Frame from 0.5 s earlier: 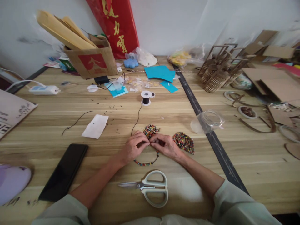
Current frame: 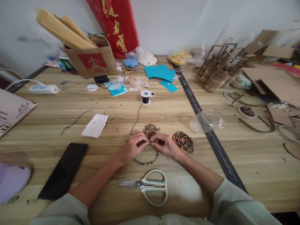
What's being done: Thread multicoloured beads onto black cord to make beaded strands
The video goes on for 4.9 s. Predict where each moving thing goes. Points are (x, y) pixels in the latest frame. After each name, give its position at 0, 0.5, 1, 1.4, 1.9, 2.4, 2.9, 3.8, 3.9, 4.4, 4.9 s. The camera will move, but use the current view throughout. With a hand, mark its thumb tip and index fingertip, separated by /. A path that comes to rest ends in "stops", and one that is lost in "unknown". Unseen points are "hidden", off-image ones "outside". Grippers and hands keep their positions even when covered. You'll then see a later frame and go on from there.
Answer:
left hand: (149, 142)/(149, 144) (150, 142)/(149, 145) (149, 143)/(149, 144) (146, 136)/(145, 138) (145, 140)/(145, 142) (144, 141)/(145, 142) (145, 141)/(145, 142) (147, 142)/(148, 142) stops

